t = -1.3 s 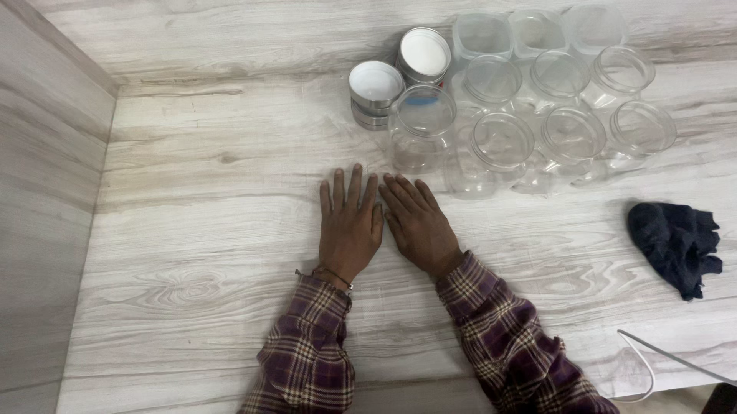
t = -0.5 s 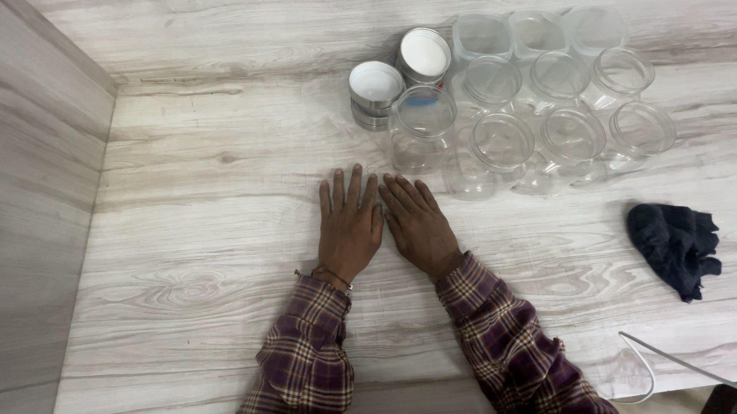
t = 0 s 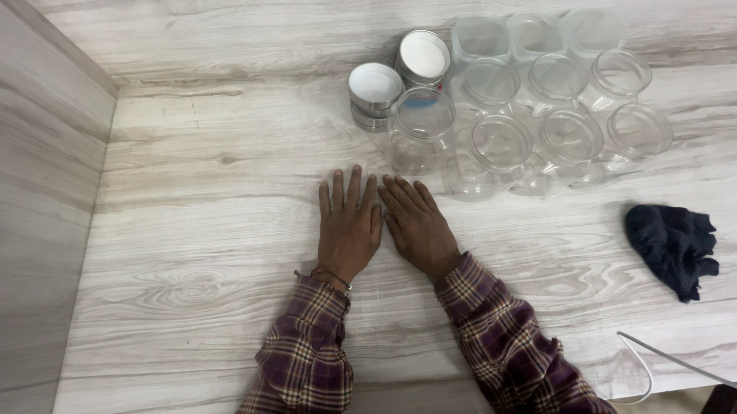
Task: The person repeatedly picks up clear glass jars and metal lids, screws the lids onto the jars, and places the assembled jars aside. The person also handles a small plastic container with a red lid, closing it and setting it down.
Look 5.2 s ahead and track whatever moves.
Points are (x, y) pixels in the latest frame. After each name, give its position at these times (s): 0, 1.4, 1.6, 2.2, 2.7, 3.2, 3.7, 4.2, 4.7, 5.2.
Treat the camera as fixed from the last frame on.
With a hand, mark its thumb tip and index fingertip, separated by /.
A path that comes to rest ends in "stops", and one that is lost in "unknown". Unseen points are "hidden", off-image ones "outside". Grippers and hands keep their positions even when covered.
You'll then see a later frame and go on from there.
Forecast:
clear round jar: (419, 132) (419, 132) (419, 132) (419, 132) (419, 132) (419, 132) (414, 132) (396, 142) (397, 167) (395, 168)
left hand: (379, 208)/(371, 177) (378, 206)/(372, 177) (377, 205)/(371, 176) (379, 202)/(372, 174) (375, 169)/(364, 148) (420, 163)/(395, 115) (423, 171)/(391, 120) (414, 171)/(371, 141) (393, 186)/(349, 142) (363, 112)/(354, 74)
right hand: (387, 216)/(381, 186) (388, 214)/(384, 185) (388, 214)/(384, 185) (389, 212)/(385, 183) (398, 203)/(396, 188) (395, 202)/(403, 200) (394, 203)/(400, 198) (406, 194)/(411, 192) (373, 213)/(437, 150) (375, 212)/(436, 147)

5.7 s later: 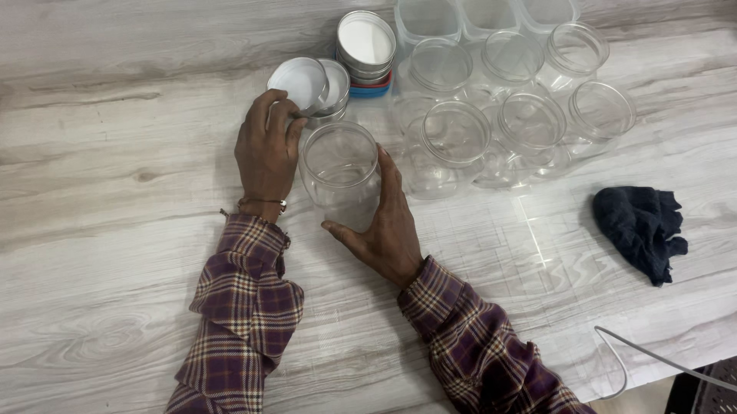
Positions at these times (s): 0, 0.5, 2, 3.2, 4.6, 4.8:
clear round jar: (342, 176) (345, 175) (352, 176) (329, 189) (319, 190) (322, 193)
silver metal lid with white lining: (297, 86) (247, 127) (289, 187) (269, 185) stops
left hand: (307, 119)/(293, 109) (226, 156)/(221, 140) (285, 180)/(287, 141) (271, 184)/(271, 144) (245, 170)/(268, 140) (247, 174)/(262, 139)
right hand: (325, 229)/(382, 149) (326, 225)/(383, 148) (372, 209)/(328, 183) (323, 241)/(371, 148) (321, 258)/(365, 145) (322, 244)/(369, 141)

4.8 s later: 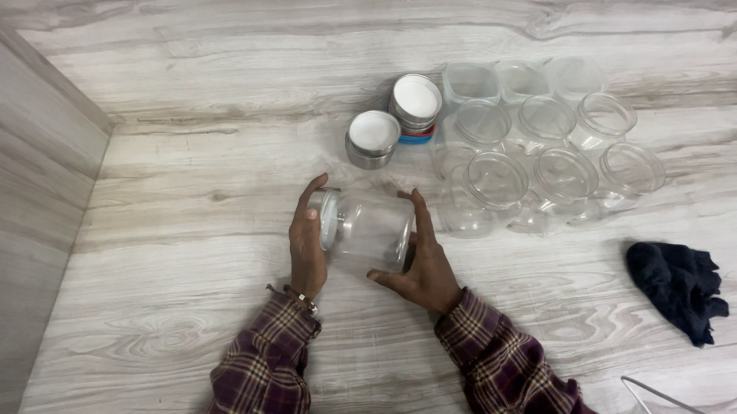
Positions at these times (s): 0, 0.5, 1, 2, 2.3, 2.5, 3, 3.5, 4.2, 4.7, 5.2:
left hand: (311, 209)/(323, 179) (320, 207)/(329, 181) (335, 230)/(336, 186) (305, 205)/(328, 183) (303, 205)/(326, 183) (296, 204)/(322, 183) (298, 206)/(326, 185) (303, 205)/(330, 184) (304, 205)/(330, 187) (301, 208)/(324, 185) (308, 209)/(333, 190)
right hand: (368, 277)/(418, 187) (377, 266)/(420, 193) (407, 243)/(408, 207) (405, 234)/(409, 208) (404, 233)/(404, 222) (400, 237)/(401, 245) (401, 237)/(402, 253) (401, 242)/(411, 211) (404, 232)/(402, 225) (397, 238)/(399, 227) (403, 234)/(412, 204)

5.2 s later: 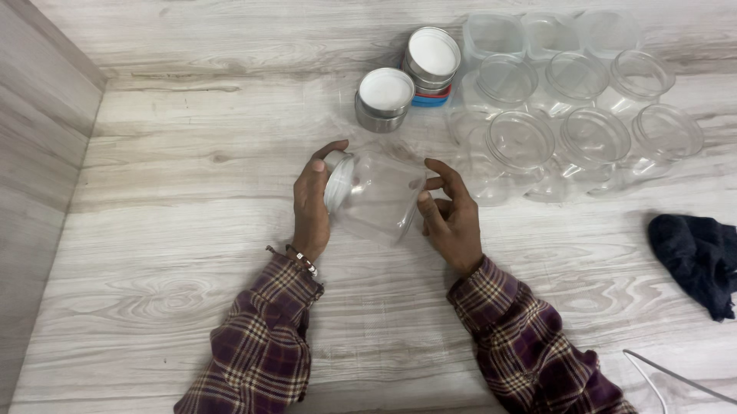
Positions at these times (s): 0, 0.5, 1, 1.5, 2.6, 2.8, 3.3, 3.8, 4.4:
clear round jar: (379, 192) (383, 192) (362, 166) (377, 179) (181, 140) (101, 117) (123, 89) stops
silver metal lid with white lining: (337, 182) (341, 179) (313, 171) (356, 167) (150, 111) (62, 88) (91, 57) stops
left hand: (319, 162)/(345, 145) (335, 168)/(343, 142) (308, 166)/(283, 137) (400, 220)/(335, 163) (207, 145)/(109, 122) (201, 150)/(113, 123) (196, 138)/(139, 110) (204, 133)/(170, 115) (405, 130)/(411, 88)
right hand: (418, 193)/(428, 162) (424, 187)/(417, 179) (408, 197)/(422, 156) (386, 222)/(420, 154) (389, 217)/(386, 196) (388, 218)/(386, 198) (388, 219)/(384, 201) (386, 219)/(385, 203) (378, 224)/(381, 207)

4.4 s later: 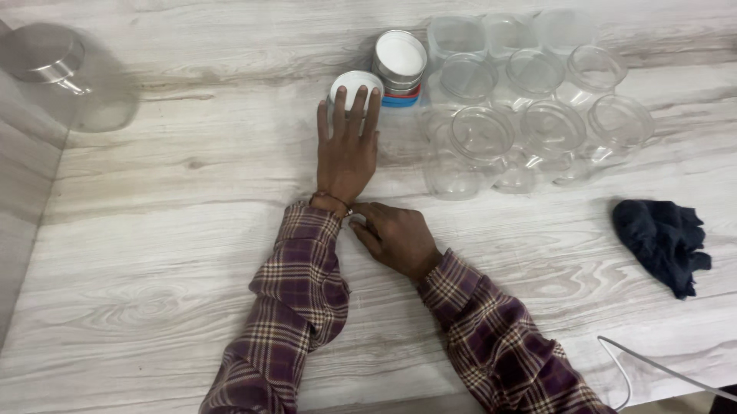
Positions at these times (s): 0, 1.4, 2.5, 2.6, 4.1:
clear round jar: (469, 153) (414, 175) (381, 180) (381, 181) (362, 194)
silver metal lid with white lining: (356, 93) (308, 181) (328, 199) (324, 196) (314, 186)
left hand: (374, 134)/(376, 92) (281, 177)/(284, 154) (325, 196)/(305, 160) (318, 192)/(303, 162) (304, 191)/(302, 153)
right hand: (352, 226)/(354, 209) (386, 201)/(420, 171) (392, 211)/(374, 176) (394, 211)/(373, 177) (363, 237)/(385, 172)

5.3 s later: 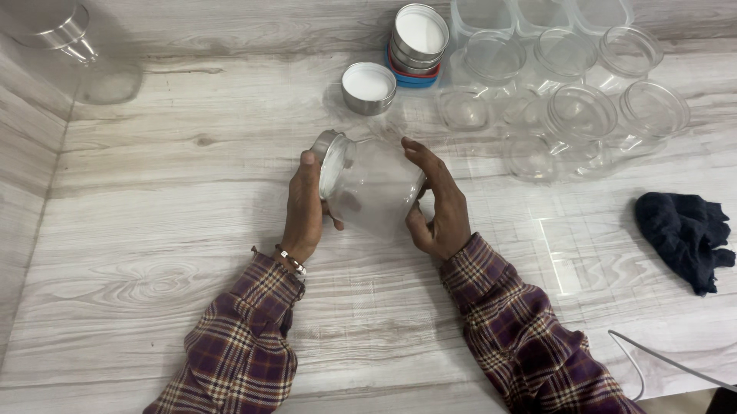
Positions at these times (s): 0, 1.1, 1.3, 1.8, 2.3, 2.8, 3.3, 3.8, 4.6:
clear round jar: (375, 181) (371, 175) (370, 177) (381, 175) (373, 171) (370, 176) (370, 172) (365, 168) (361, 175)
silver metal lid with white lining: (327, 164) (320, 162) (320, 163) (330, 161) (321, 156) stops
left hand: (305, 157)/(340, 162) (303, 158)/(331, 150) (300, 156)/(334, 160) (313, 161)/(326, 133) (304, 158)/(337, 153) (299, 157)/(327, 152) (301, 155)/(329, 138) stops
right hand: (415, 197)/(412, 148) (411, 187)/(421, 133) (405, 187)/(412, 140) (417, 177)/(414, 147) (409, 181)/(416, 149) (403, 196)/(405, 151) (407, 186)/(407, 150) (398, 191)/(412, 146) (401, 187)/(404, 190)

